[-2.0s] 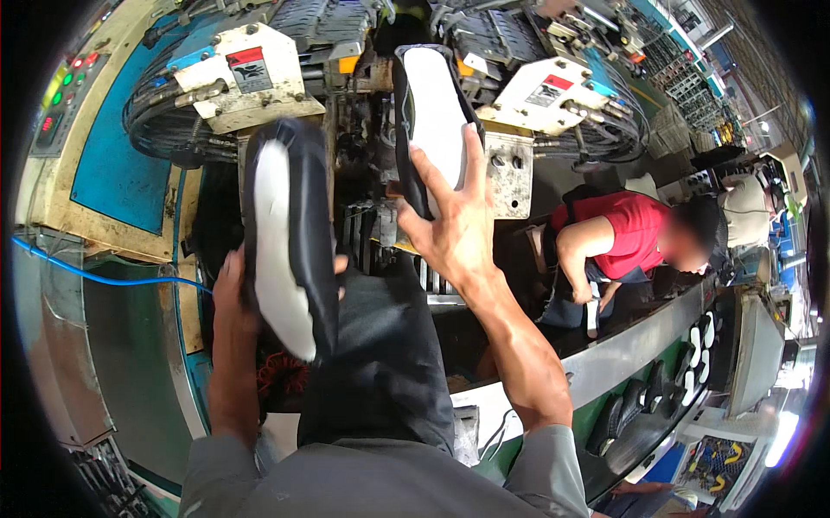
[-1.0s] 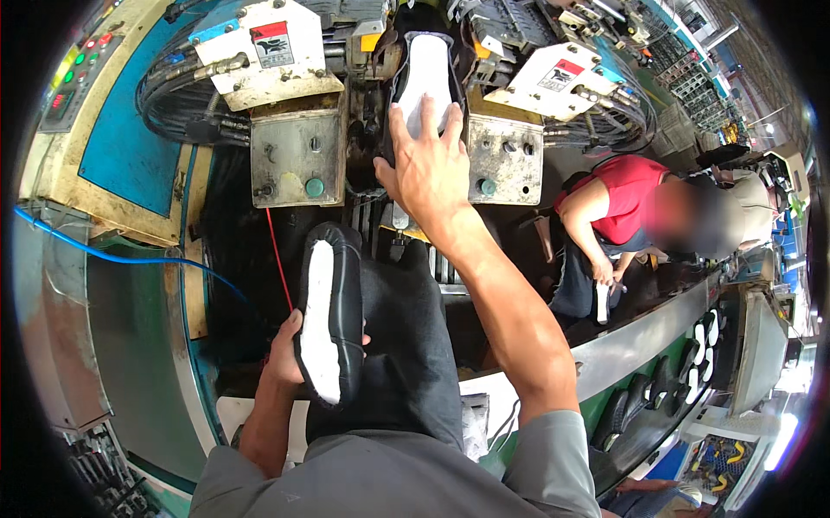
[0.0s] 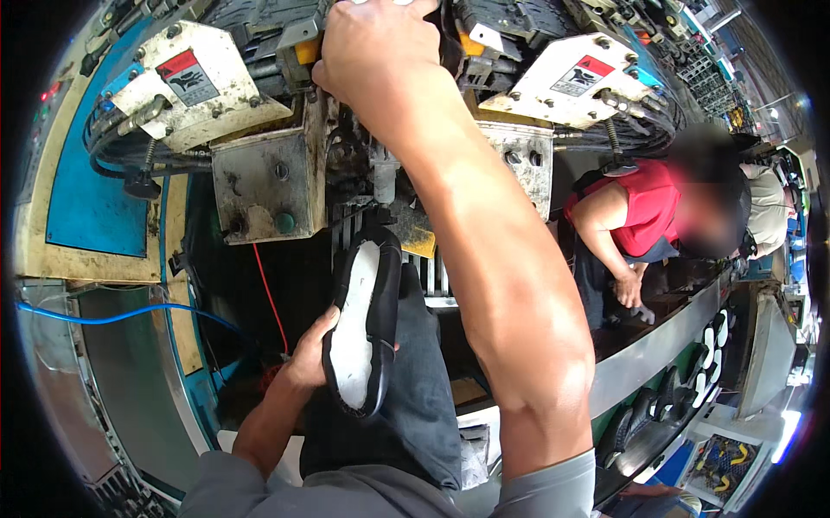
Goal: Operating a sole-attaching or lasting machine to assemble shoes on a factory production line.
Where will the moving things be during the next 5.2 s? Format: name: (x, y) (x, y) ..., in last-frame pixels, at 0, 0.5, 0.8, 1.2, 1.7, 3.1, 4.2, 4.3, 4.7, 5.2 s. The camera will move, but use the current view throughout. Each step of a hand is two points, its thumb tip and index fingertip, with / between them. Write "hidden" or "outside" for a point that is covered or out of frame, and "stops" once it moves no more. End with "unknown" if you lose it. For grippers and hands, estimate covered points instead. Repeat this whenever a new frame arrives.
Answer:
black shoe with white insole: (362, 320) (339, 321) (387, 352) (368, 395) (255, 395) hidden hidden hidden hidden hidden
black shoe with white insole: (389, 6) (371, 37) stops
black shoe with white insole: hidden (532, 472) (532, 472) (532, 472) hidden (513, 477) (431, 438) (426, 438) (423, 436) (422, 443)
left hand: (331, 304)/(376, 306) (315, 319)/(333, 294) (370, 385)/(361, 317) (350, 438)/(346, 371) (250, 409)/(263, 385) (466, 415)/(473, 397) (405, 401)/(422, 369) (397, 403)/(416, 373) (408, 381)/(420, 369) (425, 396)/(436, 378)
right hand: (328, 57)/(348, 7) (401, 311)/(412, 278) (412, 383)/(407, 343) (408, 413)/(385, 379) (381, 433)/(375, 410) (493, 476)/(525, 472) (422, 452)/(444, 414) (419, 452)/(443, 414) (413, 451)/(436, 412) (420, 453)/(440, 417)

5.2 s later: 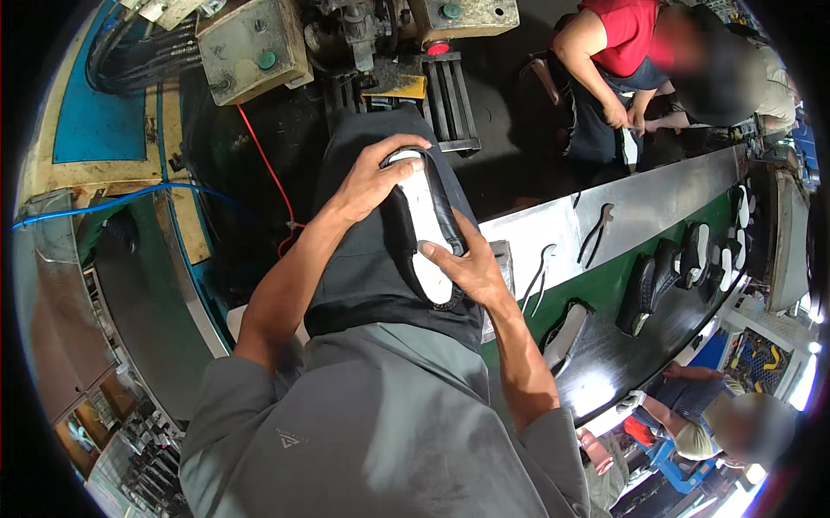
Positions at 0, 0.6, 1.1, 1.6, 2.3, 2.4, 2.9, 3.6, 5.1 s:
black shoe with white insole: outside outside outside outside outside outside outside outside (137, 76)
black shoe with white insole: (423, 228) (411, 225) (421, 237) (423, 243) (414, 250) (414, 249) (449, 246) (426, 189) hidden
left hand: (416, 167)/(426, 148) (404, 168)/(413, 151) (420, 187)/(435, 169) (415, 187)/(430, 169) (405, 291)/(437, 215) (403, 289)/(435, 212) (443, 176)/(453, 143) (398, 125)/(401, 120) (150, 184)/(208, 114)
right hand: (424, 249)/(446, 214) (434, 219)/(440, 197) (433, 200)/(442, 188) (423, 276)/(450, 228) (414, 250)/(450, 195) (414, 249)/(451, 195) (466, 204)/(440, 193) (428, 263)/(413, 225) outside

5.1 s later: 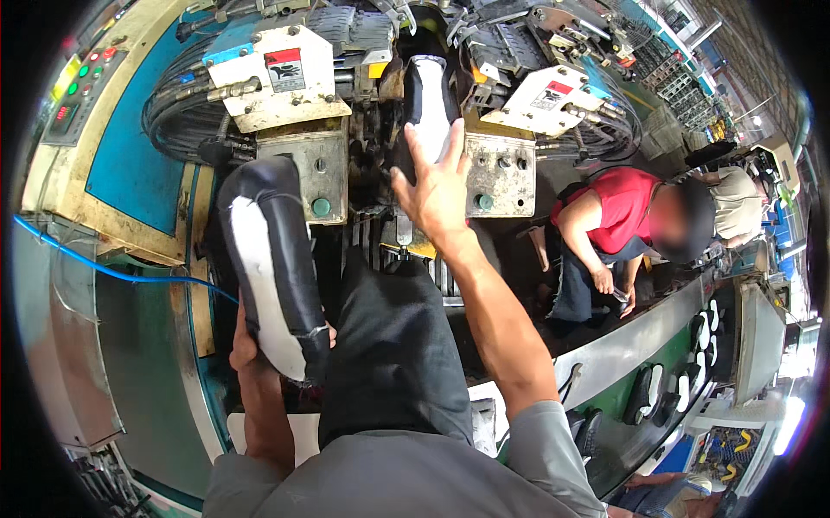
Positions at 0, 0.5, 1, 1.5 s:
black shoe with white insole: (274, 269) (336, 285) (375, 252) (379, 253)
black shoe with white insole: (428, 119) (424, 98) hidden hidden
left hand: (247, 345)/(293, 280) (311, 325)/(324, 277) (357, 289)/(352, 243) (367, 280)/(358, 238)
right hand: (399, 178)/(412, 130) (392, 155)/(407, 111) (392, 106)/(406, 69) (405, 182)/(418, 154)

